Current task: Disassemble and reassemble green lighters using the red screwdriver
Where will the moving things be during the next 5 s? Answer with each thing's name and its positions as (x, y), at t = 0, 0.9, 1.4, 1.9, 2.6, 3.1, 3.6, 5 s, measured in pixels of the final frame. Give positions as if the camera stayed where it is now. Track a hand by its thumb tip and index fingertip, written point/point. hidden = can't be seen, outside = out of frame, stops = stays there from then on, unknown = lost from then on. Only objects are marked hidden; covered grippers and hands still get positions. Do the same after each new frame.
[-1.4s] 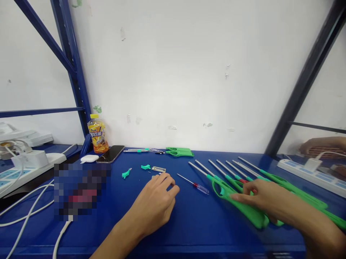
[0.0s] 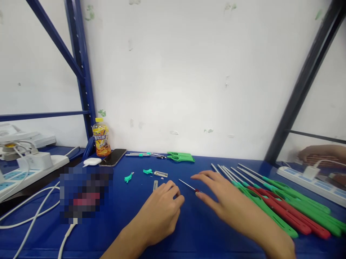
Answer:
green lighter shell half: (181, 158) (186, 165) (185, 170) (185, 170) (184, 169) (183, 168) (182, 161) (174, 189)
green lighter shell half: (181, 156) (181, 156) (187, 162) (186, 165) stops
metal nozzle tube with wires: (141, 155) (141, 155) (141, 155) (141, 155) (147, 153) (145, 153) (141, 143) (136, 172)
left hand: (175, 203)/(180, 210) (176, 205)/(180, 213) (175, 206)/(181, 213) (173, 205)/(179, 211) (145, 156)/(146, 150) (144, 158)/(146, 153) (146, 144)/(148, 144) (137, 173)/(145, 169)
right hand: (199, 190)/(192, 177) (186, 167)/(185, 162) (189, 164)/(188, 160) (187, 167)/(187, 164) (183, 174)/(183, 165) (181, 171)/(180, 165) (181, 161)/(182, 162) (174, 197)/(173, 195)

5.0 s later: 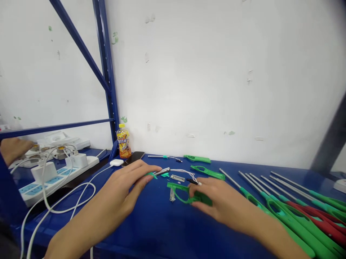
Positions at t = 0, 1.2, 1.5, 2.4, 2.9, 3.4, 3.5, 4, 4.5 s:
green lighter shell half: (192, 195) (200, 233) (200, 233) (200, 230) (200, 231) (202, 230) (202, 230) (204, 232) (208, 235)
metal nozzle tube with wires: (153, 175) (170, 214) (171, 214) (174, 217) (172, 216) (172, 216) (172, 217) (173, 217) (177, 222)
left hand: (154, 176)/(162, 172) (168, 212)/(171, 219) (168, 214)/(171, 219) (172, 220)/(172, 221) (172, 218)/(170, 222) (170, 217)/(171, 220) (170, 217)/(170, 222) (170, 219)/(171, 222) (173, 224)/(175, 227)
right hand: (192, 204)/(190, 201) (199, 243)/(197, 242) (199, 240)/(197, 241) (203, 235)/(198, 239) (203, 233)/(197, 239) (205, 227)/(202, 229) (206, 223)/(205, 225) (206, 224)/(203, 228) (209, 221)/(207, 224)

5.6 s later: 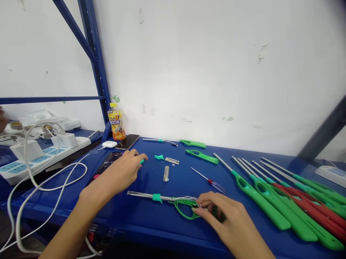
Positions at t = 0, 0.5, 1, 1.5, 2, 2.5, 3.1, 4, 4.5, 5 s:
green lighter shell half: (197, 209) (197, 212) (198, 212) (199, 213) (201, 212) (201, 213) (203, 213) stops
teal plastic trigger: (142, 161) (146, 167) (149, 173) (158, 171) (186, 204) (187, 203) (193, 207) (193, 204) stops
left hand: (140, 164)/(148, 161) (137, 167)/(149, 166) (137, 173)/(153, 168) (157, 174)/(160, 171) (178, 199)/(183, 206) (180, 200)/(178, 207) (184, 200)/(183, 208) (180, 195)/(190, 202) (179, 195)/(191, 204) (189, 205)/(188, 209)
right hand: (196, 209)/(197, 208) (195, 211)/(196, 213) (195, 209)/(195, 213) (198, 210)/(194, 212) (199, 207)/(198, 206) (200, 209)/(201, 212) (200, 211)/(204, 215) (200, 211)/(203, 215) (200, 211)/(203, 215) (199, 211)/(204, 213)

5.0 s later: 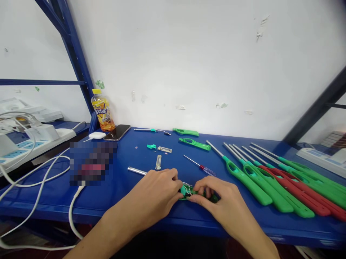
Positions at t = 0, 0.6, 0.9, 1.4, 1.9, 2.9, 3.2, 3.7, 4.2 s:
metal nozzle tube with wires: (137, 171) (137, 171) (137, 171) (137, 171) (137, 171) (148, 183) (148, 183) (164, 185) (162, 185)
left hand: (180, 191)/(179, 194) (182, 192)/(179, 194) (179, 192)/(178, 197) (176, 191)/(177, 197) (159, 175)/(170, 179) (169, 185)/(175, 185) (172, 183)/(173, 191) (163, 182)/(169, 186) (157, 180)/(161, 191)
right hand: (190, 196)/(195, 197) (192, 191)/(197, 200) (192, 193)/(198, 203) (191, 195)/(196, 206) (193, 192)/(196, 205) (189, 198)/(187, 188) (190, 198)/(186, 185) (188, 199)/(184, 189) (188, 198)/(182, 185)

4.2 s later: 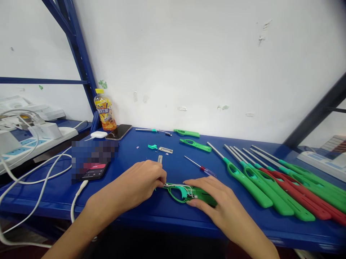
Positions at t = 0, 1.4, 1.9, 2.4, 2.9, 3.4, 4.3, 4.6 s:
metal nozzle tube with wires: (164, 185) (133, 179) stops
clear lighter fuel tank: (160, 160) (161, 161) (200, 186) (216, 186) (223, 186) (214, 183) (200, 182) (200, 183)
tiny white plastic part: (167, 155) (167, 155) (167, 155) (167, 155) (173, 162) (182, 173) (190, 178) (191, 182)
left hand: (158, 180)/(162, 191) (155, 167)/(161, 168) (176, 184)/(189, 190) (162, 154)/(164, 153) (165, 152)/(165, 154) (181, 171)/(184, 176) (186, 176)/(192, 182) (186, 178)/(189, 185)
right hand: (188, 199)/(183, 186) (189, 199)/(185, 184) (194, 195)/(188, 181) (201, 184)/(198, 191) (202, 184)/(200, 191) (202, 184)/(195, 183) (201, 187)/(194, 184) (201, 188)/(192, 183)

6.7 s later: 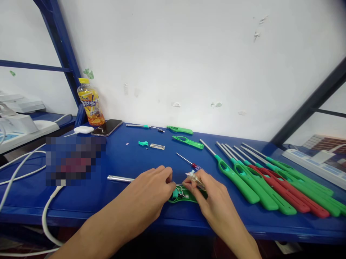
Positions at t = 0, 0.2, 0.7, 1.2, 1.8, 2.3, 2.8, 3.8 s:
metal nozzle tube with wires: (122, 179) (123, 181) (125, 180) (125, 180) (125, 180) (128, 181) (131, 182) (132, 181)
left hand: (164, 186)/(170, 196) (165, 189)/(172, 196) (163, 192)/(174, 193) (157, 193)/(171, 193) (163, 186)/(177, 184) (182, 180)/(186, 183) (184, 179)/(187, 182) (184, 179)/(189, 184)
right hand: (189, 183)/(192, 190) (192, 182)/(190, 188) (194, 182)/(190, 189) (195, 183)/(188, 188) (195, 184)/(187, 187) (192, 182)/(194, 187) (199, 175)/(200, 192) (199, 175)/(201, 191)

